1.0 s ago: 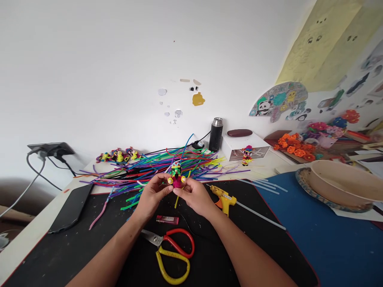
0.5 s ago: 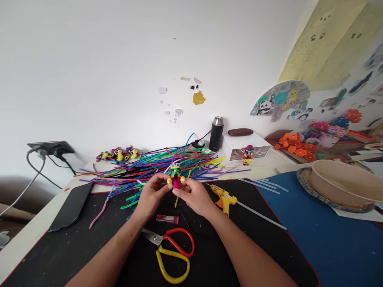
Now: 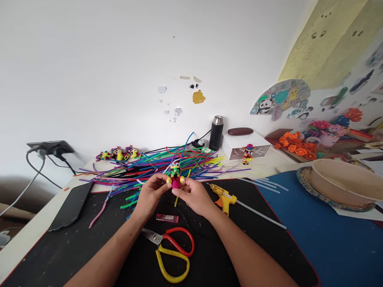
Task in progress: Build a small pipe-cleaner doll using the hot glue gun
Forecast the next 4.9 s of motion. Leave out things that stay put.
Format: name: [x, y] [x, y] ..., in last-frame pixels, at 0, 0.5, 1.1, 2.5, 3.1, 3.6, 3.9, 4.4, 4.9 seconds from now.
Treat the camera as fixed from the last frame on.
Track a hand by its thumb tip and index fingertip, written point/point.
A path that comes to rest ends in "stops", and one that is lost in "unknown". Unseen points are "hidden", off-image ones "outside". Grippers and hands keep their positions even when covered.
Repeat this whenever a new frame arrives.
left hand: [172, 183]/[169, 181] [172, 183]/[169, 181] [173, 184]/[169, 182] [172, 182]/[173, 184] [174, 183]/[176, 181] [174, 183]/[175, 185] [174, 184]/[175, 186] [173, 182]/[175, 181] [172, 182]/[174, 182]

